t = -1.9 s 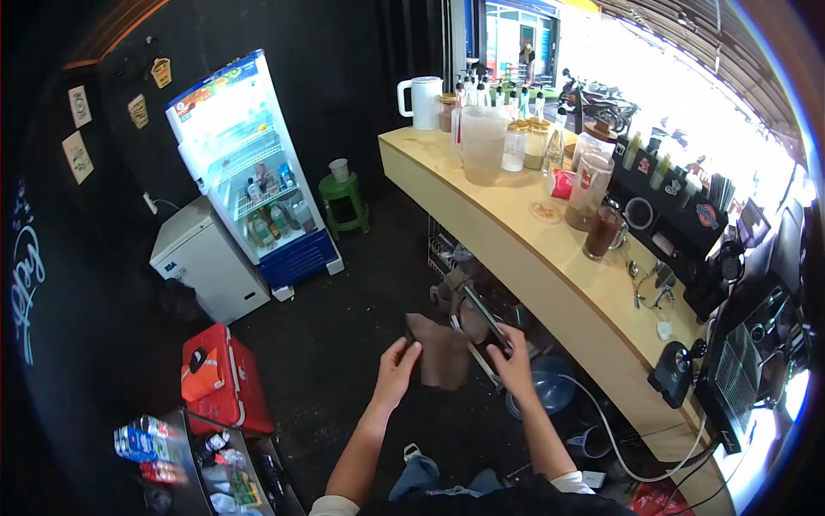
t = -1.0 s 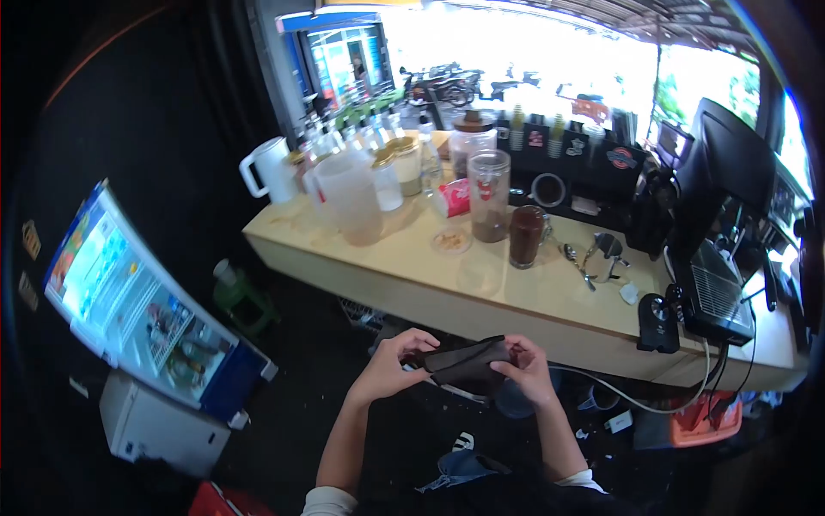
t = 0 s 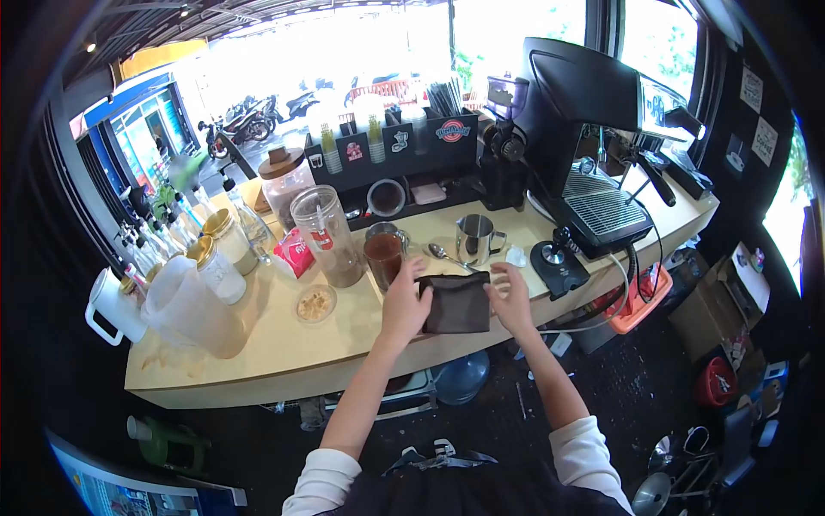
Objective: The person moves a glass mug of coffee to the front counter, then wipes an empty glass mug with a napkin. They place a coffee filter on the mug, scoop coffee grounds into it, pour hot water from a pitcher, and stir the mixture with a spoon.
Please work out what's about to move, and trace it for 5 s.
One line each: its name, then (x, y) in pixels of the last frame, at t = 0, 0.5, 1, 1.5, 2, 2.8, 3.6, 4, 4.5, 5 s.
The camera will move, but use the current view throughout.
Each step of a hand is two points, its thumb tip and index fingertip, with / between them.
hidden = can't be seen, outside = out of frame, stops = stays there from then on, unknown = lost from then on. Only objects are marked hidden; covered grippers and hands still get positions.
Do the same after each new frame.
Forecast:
glass mug of coffee: (384, 259) (384, 259) (389, 261) (389, 261) (386, 259) (439, 299) (611, 364) (668, 374) (699, 363) (724, 333)
left hand: (429, 292)/(421, 270) (429, 329)/(423, 302) (357, 330)/(348, 310) (349, 333)/(340, 314) (344, 338)/(336, 319) (375, 342)/(372, 322) (613, 326)/(622, 326) (686, 336)/(687, 354) (713, 334)/(709, 348) (735, 307)/(731, 318)
right hand: (489, 285)/(493, 268) (447, 309)/(452, 287) (372, 278)/(404, 241) (372, 272)/(399, 243) (369, 271)/(395, 237) (420, 319)/(451, 276) (605, 387)/(634, 353) (670, 391)/(689, 363) (704, 373)/(719, 352) (730, 340)/(739, 320)

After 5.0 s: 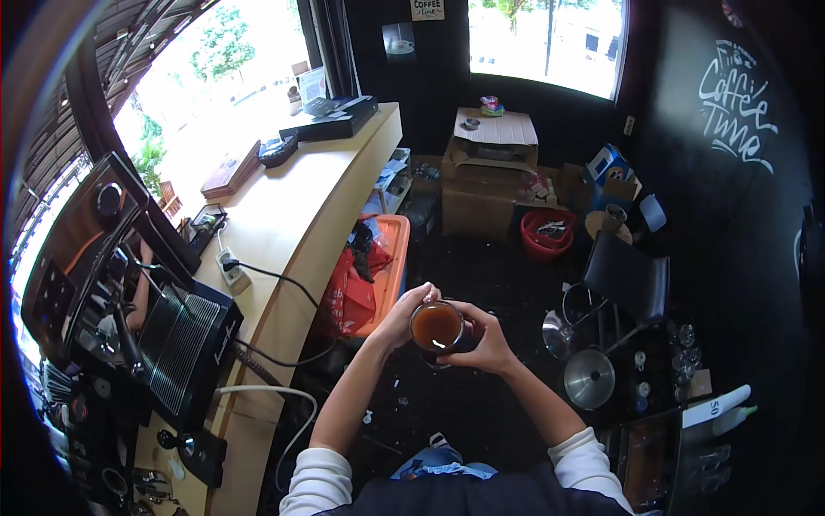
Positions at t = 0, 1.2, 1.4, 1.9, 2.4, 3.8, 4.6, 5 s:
glass mug of coffee: (437, 330) (467, 212) (468, 206) (455, 205) (415, 197) (263, 203) (255, 209) (255, 208)
left hand: (426, 280)/(430, 302) (439, 187)/(448, 193) (441, 186)/(449, 192) (426, 192)/(436, 198) (385, 192)/(397, 193) (240, 211)/(244, 211) stops
right hand: (439, 362)/(439, 308) (494, 212)/(476, 180) (492, 206)/(480, 176) (475, 201)/(465, 178) (433, 192)/(420, 171) (277, 186)/(262, 180) (266, 193)/(253, 189) (266, 194)/(254, 190)

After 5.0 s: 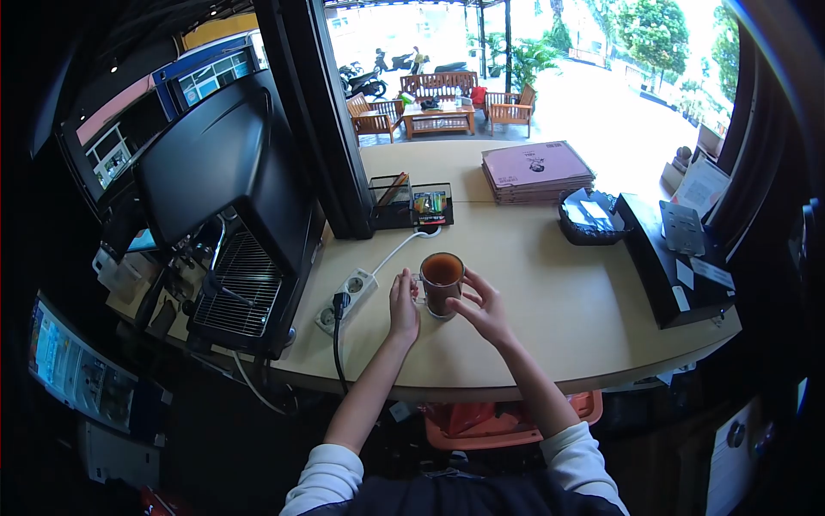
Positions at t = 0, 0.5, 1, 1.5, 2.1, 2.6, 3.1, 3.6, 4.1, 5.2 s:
dark brown cloth: (165, 319) (165, 319) (165, 319) (165, 319) (165, 319) (165, 319) (165, 319) (163, 317) (174, 320) (139, 307)
left hand: (402, 269)/(412, 276) (402, 373)/(389, 354) (394, 485)/(388, 480) outside outside outside (174, 462)/(175, 462) (138, 346)/(137, 341) (158, 331)/(158, 317) (125, 304)/(123, 297)
right hand: (446, 301)/(461, 265) (495, 397)/(491, 389) (505, 471)/(507, 468) (382, 484)/(382, 480) outside (278, 452)/(277, 451) (220, 427)/(222, 427) (150, 323)/(149, 312) (159, 330)/(159, 317) (133, 306)/(133, 292)

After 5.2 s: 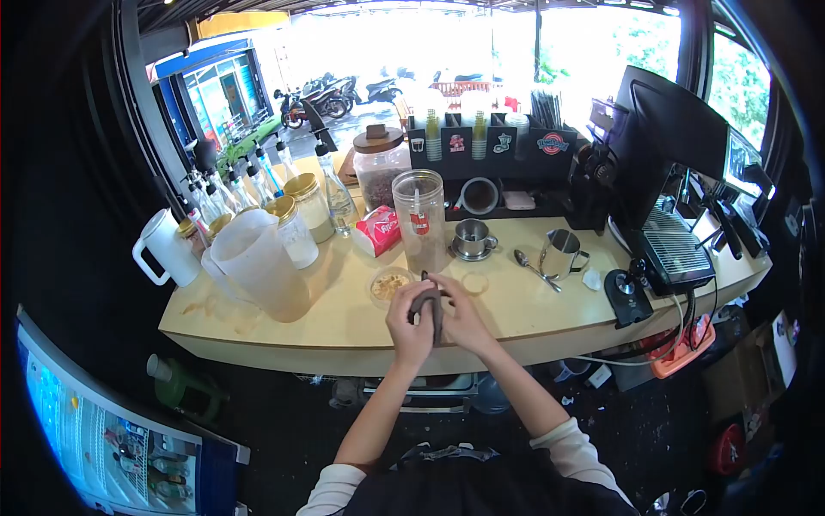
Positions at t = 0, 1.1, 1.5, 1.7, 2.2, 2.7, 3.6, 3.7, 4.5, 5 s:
dark brown cloth: (428, 310) (439, 322) (402, 300) (397, 299) (415, 321) (412, 297) (490, 261) (498, 241) (485, 307) (477, 279)
tall clear jar with red label: (420, 222) (420, 222) (420, 222) (420, 222) (420, 222) (420, 222) (420, 222) (420, 222) (420, 222) (395, 206)
left hand: (437, 304)/(435, 286) (414, 294)/(400, 282) (376, 263)/(373, 260) (362, 266)/(363, 261) (378, 298)/(381, 291) (366, 249)/(379, 252) (447, 207)/(453, 191) (456, 210)/(463, 196) (434, 243)/(387, 218) (423, 219)/(382, 192)
right hand: (436, 306)/(434, 275) (457, 302)/(462, 292) (411, 341)/(421, 292) (407, 341)/(408, 304) (411, 286)/(406, 289) (415, 259)/(408, 254) (534, 229)/(538, 213) (545, 228)/(548, 214) (470, 316)/(473, 287) (452, 288)/(456, 267)

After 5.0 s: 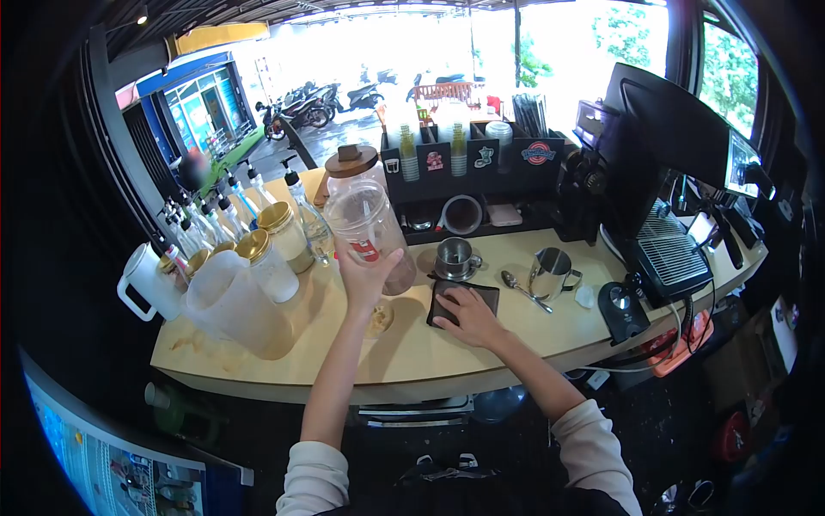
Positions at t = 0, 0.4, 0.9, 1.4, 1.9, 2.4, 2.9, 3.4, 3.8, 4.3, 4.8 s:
dark brown cloth: (463, 307) (443, 291) (467, 318) (506, 302) (453, 296) (529, 347) (567, 331) stops
tall clear jar with red label: (370, 239) (298, 280) (298, 288) (303, 285) (303, 285) (303, 285) (303, 285) (303, 285) (303, 285) hidden hidden
left hand: (400, 254)/(355, 225) (327, 293)/(281, 267) (330, 301)/(280, 290) (378, 342)/(384, 325) (382, 341)/(380, 320) (480, 345)/(483, 327) (509, 354)/(516, 336) (521, 402)/(523, 397) (464, 469)/(461, 471) outside outside
right hand: (437, 320)/(440, 296) (415, 306)/(416, 282) (445, 334)/(444, 308) (480, 319)/(486, 293) (425, 314)/(431, 290) (519, 370)/(519, 338) (562, 335)/(566, 324) (570, 400)/(576, 403) outside outside outside

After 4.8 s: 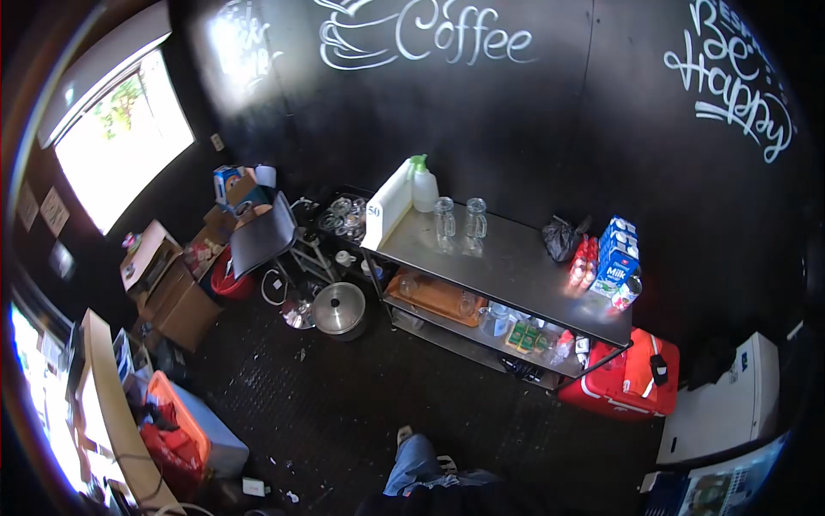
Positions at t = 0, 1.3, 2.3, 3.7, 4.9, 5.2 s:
empty clear glass mug: hidden (442, 207) (448, 203) (209, 384) hidden hidden
left hand: (421, 449)/(422, 451) (418, 232)/(420, 228) (429, 196)/(433, 196) (192, 403)/(197, 406) unknown
right hand: (482, 453)/(486, 456) (436, 216)/(443, 196) (444, 221)/(454, 210) (236, 408)/(218, 375) unknown

